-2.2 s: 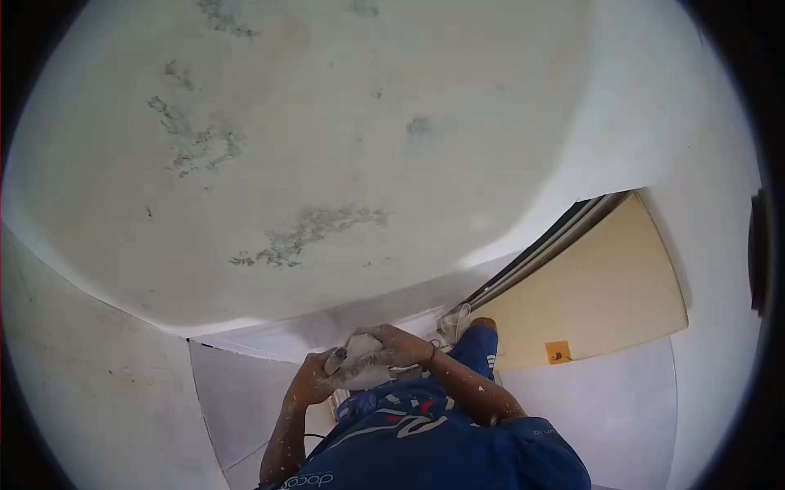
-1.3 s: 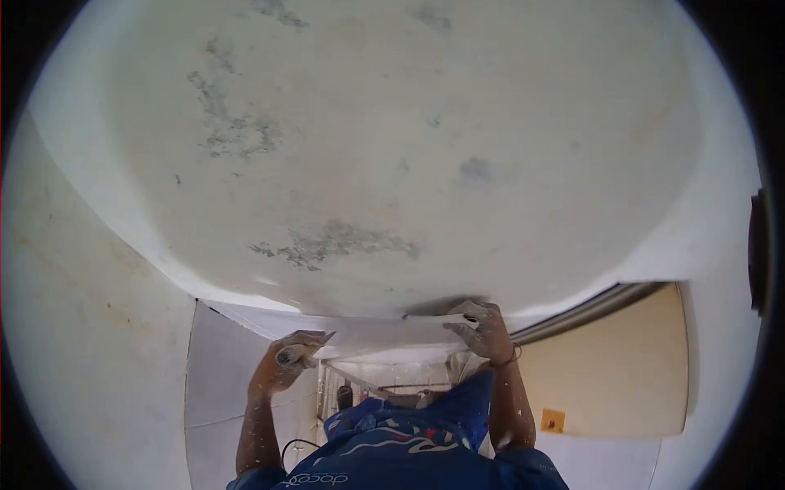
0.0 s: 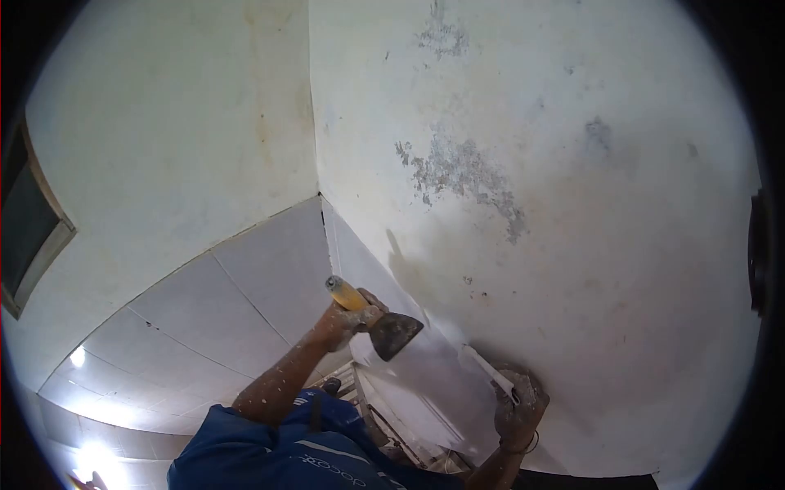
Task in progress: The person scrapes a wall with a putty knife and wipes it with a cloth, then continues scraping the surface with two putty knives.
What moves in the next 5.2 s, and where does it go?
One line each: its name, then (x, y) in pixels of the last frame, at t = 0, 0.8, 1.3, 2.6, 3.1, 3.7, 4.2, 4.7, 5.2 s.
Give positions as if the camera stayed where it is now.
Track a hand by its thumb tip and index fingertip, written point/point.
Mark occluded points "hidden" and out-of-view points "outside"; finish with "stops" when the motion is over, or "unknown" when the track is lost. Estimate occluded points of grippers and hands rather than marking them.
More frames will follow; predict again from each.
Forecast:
putty knife with yellow handle: (374, 318) (438, 403) (407, 354) (422, 303) (430, 308) (392, 292) (390, 266) (379, 264) (363, 221)
white folded cloth: (489, 371) (446, 422) (427, 376) (509, 282) (504, 289) (506, 295) (508, 289) (484, 266) (420, 206)
left hand: (374, 313)/(375, 305) (372, 371)/(404, 356) (398, 375)/(413, 342) (425, 303)/(421, 286) (437, 307)/(437, 289) (394, 286)/(395, 272) (391, 258)/(394, 248) (382, 253)/(383, 244) (363, 215)/(366, 206)
right hand: (494, 380)/(500, 376) (455, 427)/(461, 420) (433, 381)/(440, 377) (534, 284)/(541, 272) (535, 278)/(534, 266) (532, 284)/(533, 277) (541, 285)/(537, 269) (513, 259)/(512, 243) (446, 191)/(444, 174)

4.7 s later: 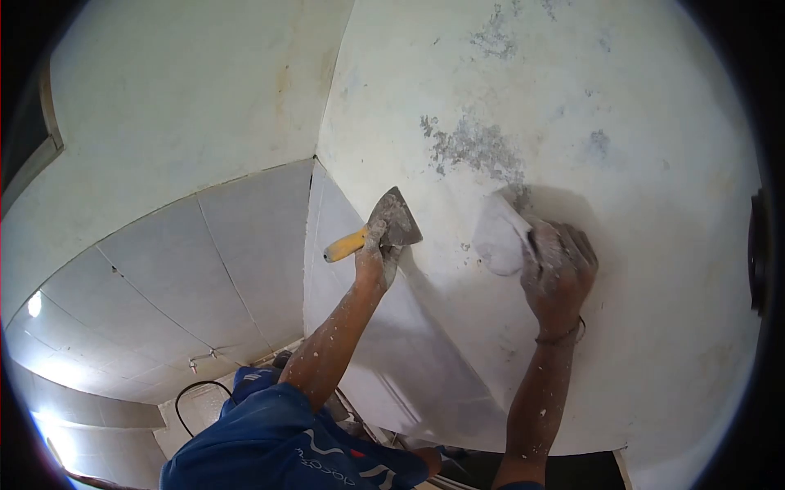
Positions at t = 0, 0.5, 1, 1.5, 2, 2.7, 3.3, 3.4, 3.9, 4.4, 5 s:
putty knife with yellow handle: (377, 232) (367, 188) (343, 201) (340, 209) (343, 199) (340, 195) (339, 197) (340, 195) (347, 199) (332, 184) (341, 191)
white folded cloth: (504, 236) (451, 178) (430, 159) (420, 151) (416, 146) (417, 146) (417, 156) (415, 154) (415, 158) stops
left hand: (382, 221)/(383, 213) (371, 182)/(372, 175) (344, 194)/(345, 188) (344, 201)/(344, 196) (347, 191)/(348, 186) (345, 183)/(345, 178) (343, 189)/(342, 184) (343, 186)/(341, 180) (350, 186)/(350, 183) (338, 175)/(336, 168) (353, 174)/(350, 161)
right hand: (529, 235)/(531, 221) (479, 169)/(480, 155) (456, 152)/(455, 140) (446, 145)/(446, 132) (437, 138)/(446, 128) (446, 143)/(442, 126) (441, 155)/(444, 140) (437, 153)/(438, 135) (441, 157)/(441, 138) (442, 156)/(436, 138) (433, 154)/(430, 137)

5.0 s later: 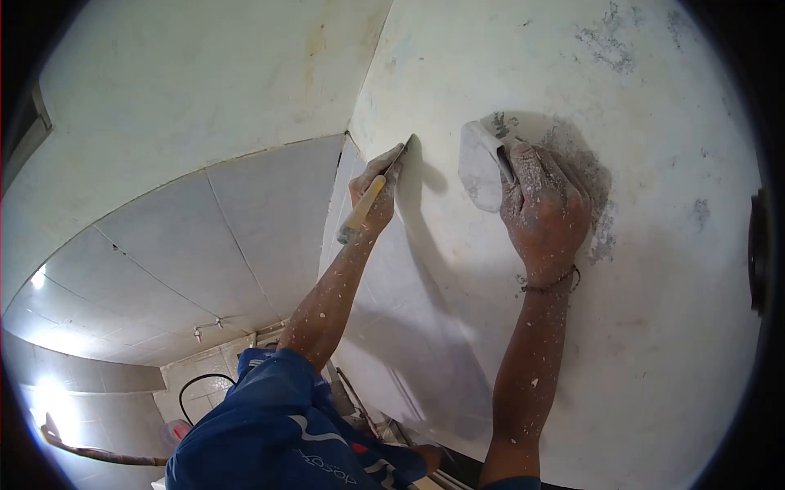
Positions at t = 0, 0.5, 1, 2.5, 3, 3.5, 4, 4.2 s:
putty knife with yellow handle: (380, 183) (415, 231) (409, 229) (416, 228) (407, 189) (400, 160) (410, 164) (413, 171)
left hand: (397, 165)/(395, 148) (420, 218)/(420, 188) (415, 213)/(422, 186) (425, 203)/(427, 175) (414, 169)/(414, 140) (407, 161)/(410, 132) (422, 148)/(420, 115) (428, 151)/(430, 120)
right hand: (515, 167)/(516, 146) (519, 174)/(524, 157) (515, 175)/(520, 154) (513, 172)/(519, 163) stops

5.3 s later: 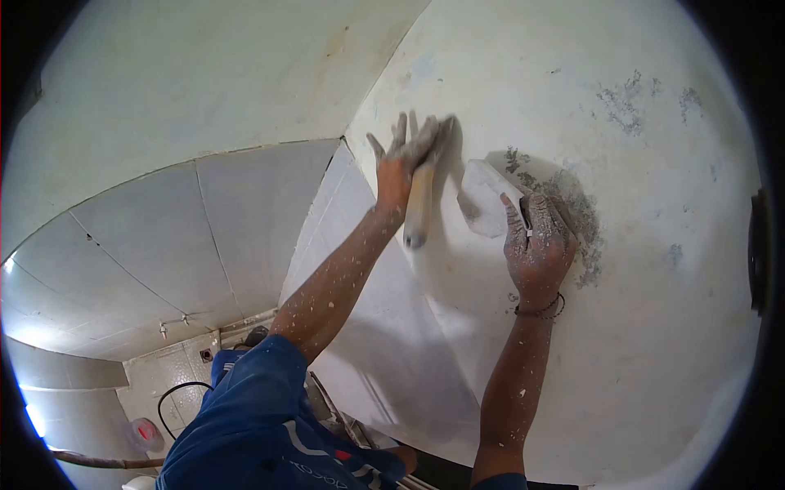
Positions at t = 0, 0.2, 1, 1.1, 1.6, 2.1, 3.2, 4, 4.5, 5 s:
putty knife with yellow handle: (426, 170) (417, 186) (421, 150) (418, 150) (423, 147) (433, 152) (465, 394) (432, 437) (423, 420) (422, 433)
white folded cloth: (491, 198) (491, 197) (489, 212) (490, 212) (487, 210) (515, 211) (527, 444) (443, 463) (424, 430) (481, 459)
left hand: (438, 158)/(437, 121) (431, 166)/(433, 133) (429, 143)/(425, 111) (426, 141)/(420, 109) (427, 146)/(423, 111) (443, 144)/(439, 107) (482, 373)/(512, 369) (419, 457)/(423, 444) (410, 432)/(433, 405) (408, 440)/(407, 430)
right hand: (517, 204)/(524, 196) (518, 205)/(525, 194) (514, 215)/(525, 206) (515, 215)/(524, 206) (516, 220)/(520, 205) (541, 234)/(548, 217) (529, 464)/(535, 459) (440, 460)/(455, 450) (428, 433)/(431, 421) (473, 462)/(484, 454)

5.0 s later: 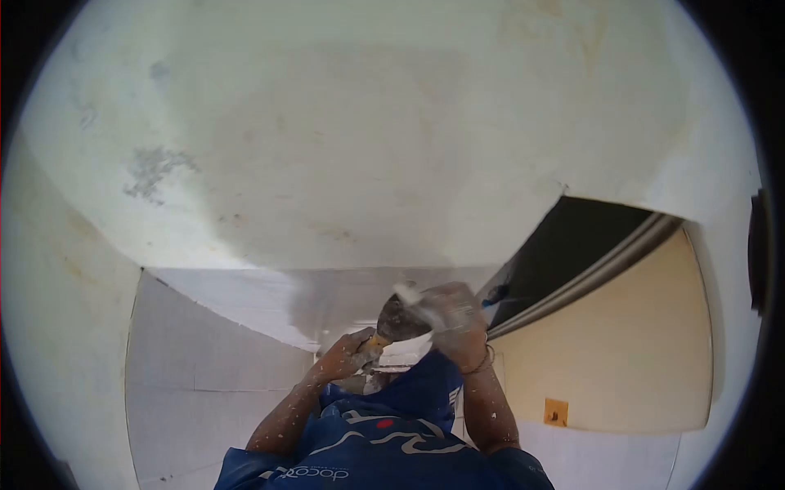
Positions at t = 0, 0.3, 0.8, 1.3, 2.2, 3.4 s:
putty knife with yellow handle: (390, 331) (441, 316) (463, 297) (466, 272) (493, 242) (466, 240)
white folded cloth: (427, 307) (468, 339) (473, 302) (464, 286) (490, 254) (464, 254)
left hand: (382, 350)/(381, 340) (443, 334)/(446, 320) (457, 327)/(465, 317) (438, 276)/(441, 244) unknown
right hand: (426, 316)/(419, 302) (463, 338)/(472, 325) (454, 307)/(487, 282) (450, 289)/(479, 265) (485, 255)/(499, 234) (465, 256)/(489, 218)

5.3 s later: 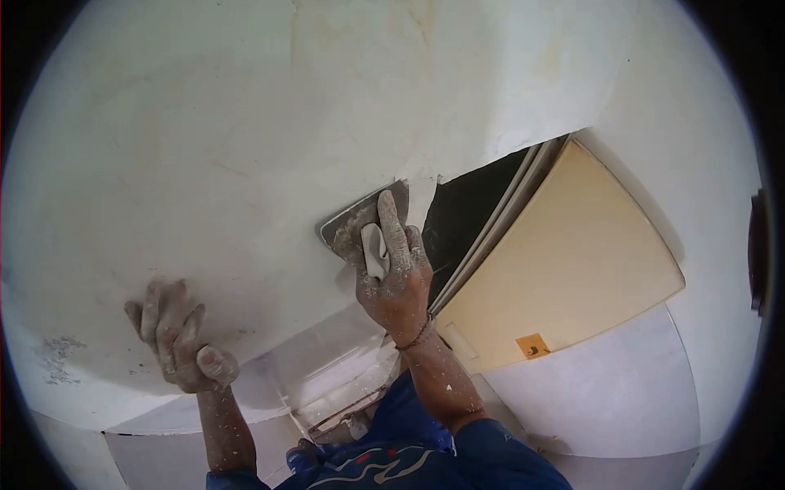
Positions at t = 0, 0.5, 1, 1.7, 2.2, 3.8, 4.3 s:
putty knife with yellow handle: (367, 233) (369, 256) (365, 256) (415, 239) (407, 238) (410, 232) (419, 215)
white folded cloth: (374, 250) (378, 269) (375, 269) (417, 253) (410, 252) (410, 247) (421, 230)
left hand: (202, 352)/(197, 306) (263, 329)/(255, 292) (246, 340)/(244, 306) (242, 350)/(244, 316) (286, 332)/(278, 296) unknown
right hand: (372, 261)/(383, 204) (371, 269)/(371, 228) (372, 276)/(364, 237) (400, 270)/(429, 220) (385, 252)/(422, 218) (384, 248)/(421, 217) (388, 239)/(424, 207)

